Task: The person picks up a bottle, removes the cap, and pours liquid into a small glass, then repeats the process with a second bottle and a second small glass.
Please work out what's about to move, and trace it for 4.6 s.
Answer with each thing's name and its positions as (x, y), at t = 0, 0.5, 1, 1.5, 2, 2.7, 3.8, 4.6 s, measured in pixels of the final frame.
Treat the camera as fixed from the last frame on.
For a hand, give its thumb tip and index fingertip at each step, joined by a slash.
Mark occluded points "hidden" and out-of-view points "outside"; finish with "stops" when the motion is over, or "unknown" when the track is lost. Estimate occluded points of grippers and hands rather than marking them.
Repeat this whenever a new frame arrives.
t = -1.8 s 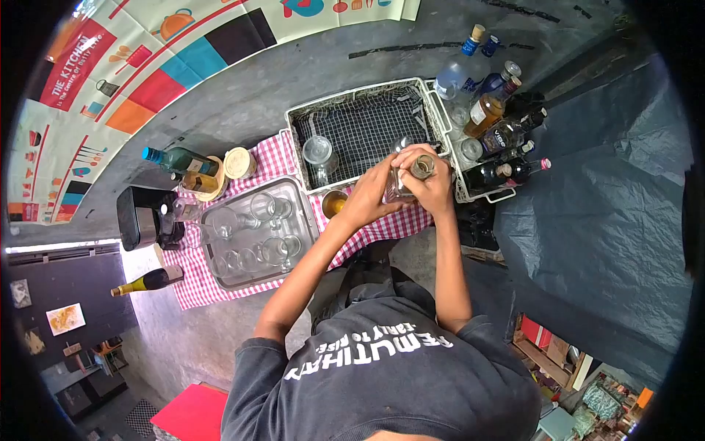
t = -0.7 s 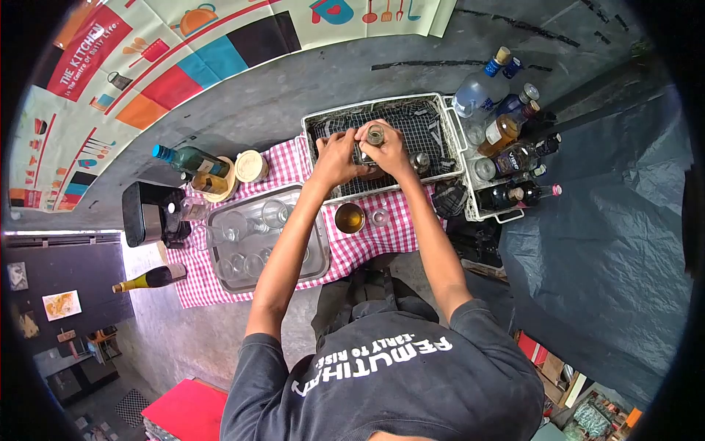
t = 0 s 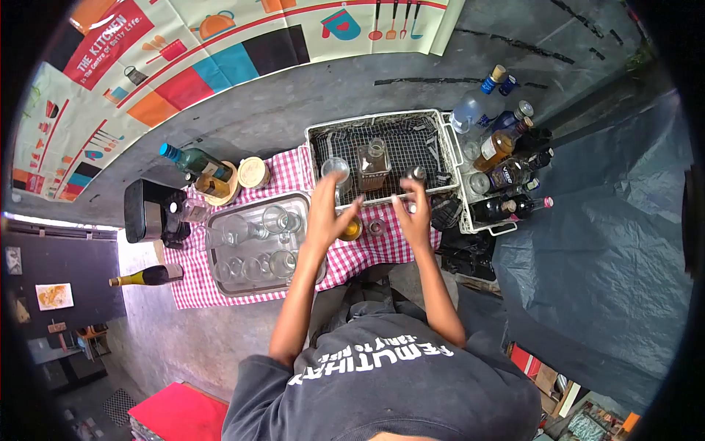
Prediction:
left hand: (360, 202)/(343, 173) (326, 304)/(322, 299) (294, 315)/(290, 314) (257, 323)/(254, 319) (223, 326)/(226, 322) (164, 215)/(166, 210) (192, 156)/(190, 146) (186, 149)/(185, 140)
right hand: (392, 198)/(402, 184) (376, 287)/(376, 287) (349, 284)/(355, 285) (296, 315)/(300, 314) (236, 315)/(239, 314) (188, 199)/(195, 199) (199, 172)/(200, 145) (192, 164)/(192, 137)

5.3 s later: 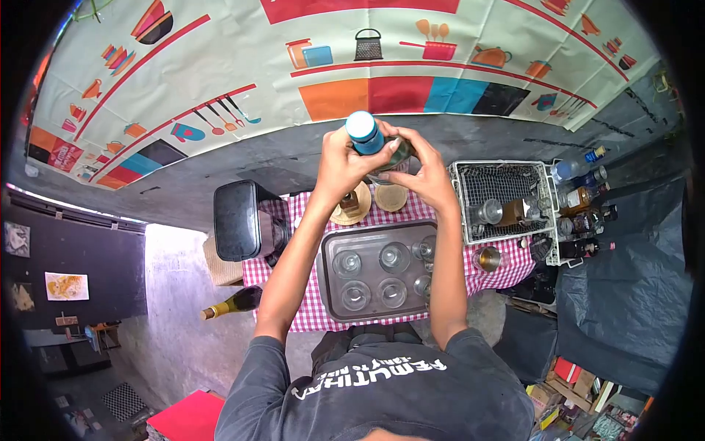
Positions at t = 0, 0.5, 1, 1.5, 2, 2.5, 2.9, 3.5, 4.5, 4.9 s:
green Singleton bottle: (384, 154) (410, 246) (397, 338) (422, 371) (486, 351) (514, 335) (529, 301) (538, 284) (533, 294) (532, 300)
blue bottle cap: (360, 125) (402, 178) (401, 304) (436, 350) (511, 322) (529, 317) (550, 270) (556, 255) (583, 278) (587, 287)
left hand: (395, 146)/(385, 136) (434, 224)/(424, 219) (420, 347)/(416, 324) (449, 366)/(438, 354) (513, 341)/(508, 332) (535, 327)/(531, 320) (554, 290)/(545, 285) (557, 274)/(554, 268) (551, 286)/(547, 274) (552, 292)/(550, 282)
right hand: (381, 179)/(390, 131) (398, 272)/(417, 207) (394, 348)/(406, 302) (438, 374)/(434, 335) (508, 344)/(495, 320) (507, 354)/(518, 311) (520, 317)/(529, 283) (530, 300)/(538, 269) (566, 270)/(573, 266) (571, 288)/(574, 271)

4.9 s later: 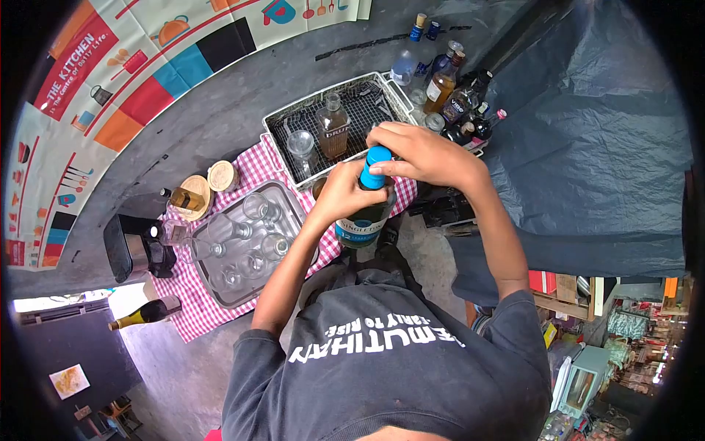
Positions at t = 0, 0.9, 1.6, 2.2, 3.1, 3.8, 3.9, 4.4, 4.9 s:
blue bottle cap: (379, 155) (382, 150) (391, 168) (383, 167) (385, 171) (377, 186) (382, 179) (379, 182) (387, 154)
left hand: (382, 192)/(379, 181) (392, 188)/(385, 175) (395, 202)/(386, 190) (387, 201)/(379, 187) (387, 205)/(379, 190) (380, 207)/(371, 192) (382, 207)/(374, 191) (385, 206)/(377, 190) (388, 196)/(375, 183)
right hand: (376, 171)/(378, 148) (384, 168)/(378, 143) (398, 185)/(378, 164) (384, 181)/(375, 155) (390, 188)/(374, 165) (379, 196)/(370, 174) (379, 193)/(373, 171) (373, 178)/(384, 168) (383, 157)/(388, 153)

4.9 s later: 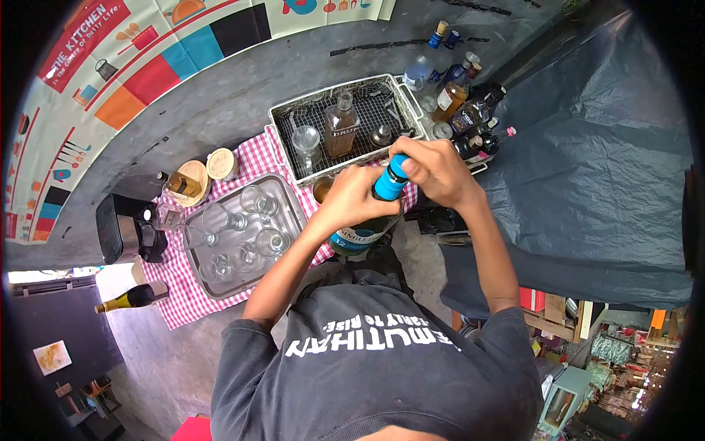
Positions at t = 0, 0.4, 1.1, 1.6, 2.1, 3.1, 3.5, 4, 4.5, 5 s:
green Singleton bottle: (363, 223) (358, 223) (366, 225) (368, 232) (364, 221) (355, 199) (338, 187) (341, 182) (346, 183) (340, 183)
blue bottle cap: (400, 164) (399, 188) (408, 174) (414, 174) (413, 171) (423, 148) (407, 168) (393, 177) (392, 173) (390, 169)
left hand: (393, 205)/(381, 190) (395, 214)/(383, 196) (403, 207)/(397, 189) (407, 216)/(400, 199) (400, 207)/(392, 188) (371, 191)/(367, 180) (345, 175)/(336, 168) (338, 175)/(330, 167) (345, 171)/(338, 166) (339, 175)/(330, 168)
right hand: (396, 167)/(400, 162) (389, 174)/(400, 170) (408, 160)/(413, 161) (395, 171)/(406, 164) (400, 160)/(411, 156) (430, 141)/(425, 131) (398, 169)/(402, 158) (389, 180)/(392, 173) (388, 176)/(396, 162) (389, 172)/(391, 165)

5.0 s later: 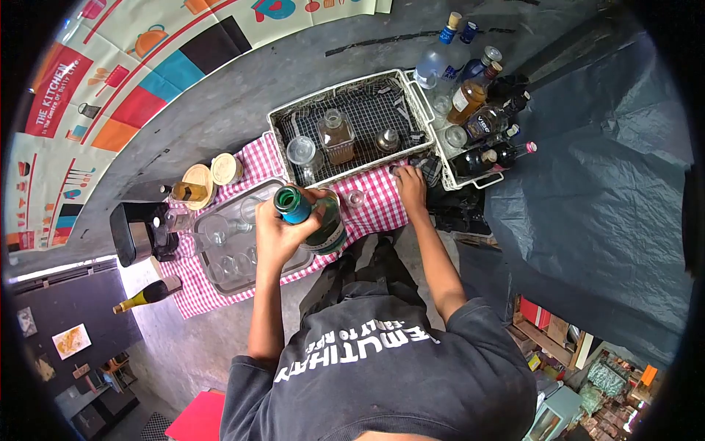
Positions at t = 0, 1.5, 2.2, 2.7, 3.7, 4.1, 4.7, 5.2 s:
green Singleton bottle: (318, 223) (365, 229) (393, 249) (405, 255) (402, 241) (402, 242) (405, 240) (405, 249)
left hand: (318, 214)/(308, 206) (371, 231)/(367, 216) (412, 247)/(404, 236) (420, 256)/(420, 239) (417, 231)/(409, 217) (426, 230)/(413, 211) (420, 225)/(410, 217) (417, 240)/(413, 231)
right hand: (396, 179)/(398, 171) (343, 252)/(375, 197) (373, 265)/(400, 217) (384, 275)/(413, 217) (373, 253)/(425, 208) (380, 254)/(415, 201) (383, 254)/(413, 210) (424, 272)/(388, 225)

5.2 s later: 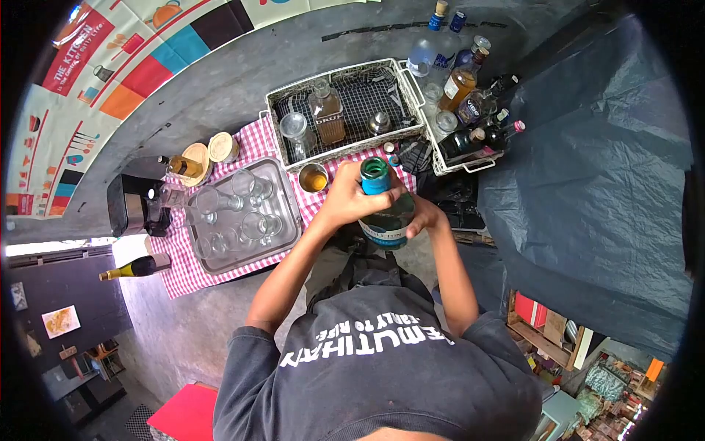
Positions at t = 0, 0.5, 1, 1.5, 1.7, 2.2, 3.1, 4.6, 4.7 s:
green Singleton bottle: (386, 211) (383, 199) (390, 199) (401, 206) (403, 205) (400, 203) (401, 221) (358, 262) (358, 264)
small clear shot glass: hidden hidden hidden (344, 176) (344, 176) (346, 173) (355, 186) (325, 213) (326, 215)
left hand: (396, 196)/(392, 188) (387, 176)/(382, 170) (400, 181)/(395, 168) (343, 184)/(335, 162) (345, 182)/(337, 157) (345, 177)/(347, 168) (363, 197)/(352, 171) (333, 228)/(326, 197) (334, 230)/(327, 199)
right hand: (407, 237)/(372, 193) (366, 221)/(391, 171) (376, 217)/(394, 184) (386, 220)/(404, 197) (389, 217)/(409, 194) (387, 217)/(405, 196) (387, 235)/(407, 214) (345, 277)/(369, 256) (344, 279)/(368, 259)

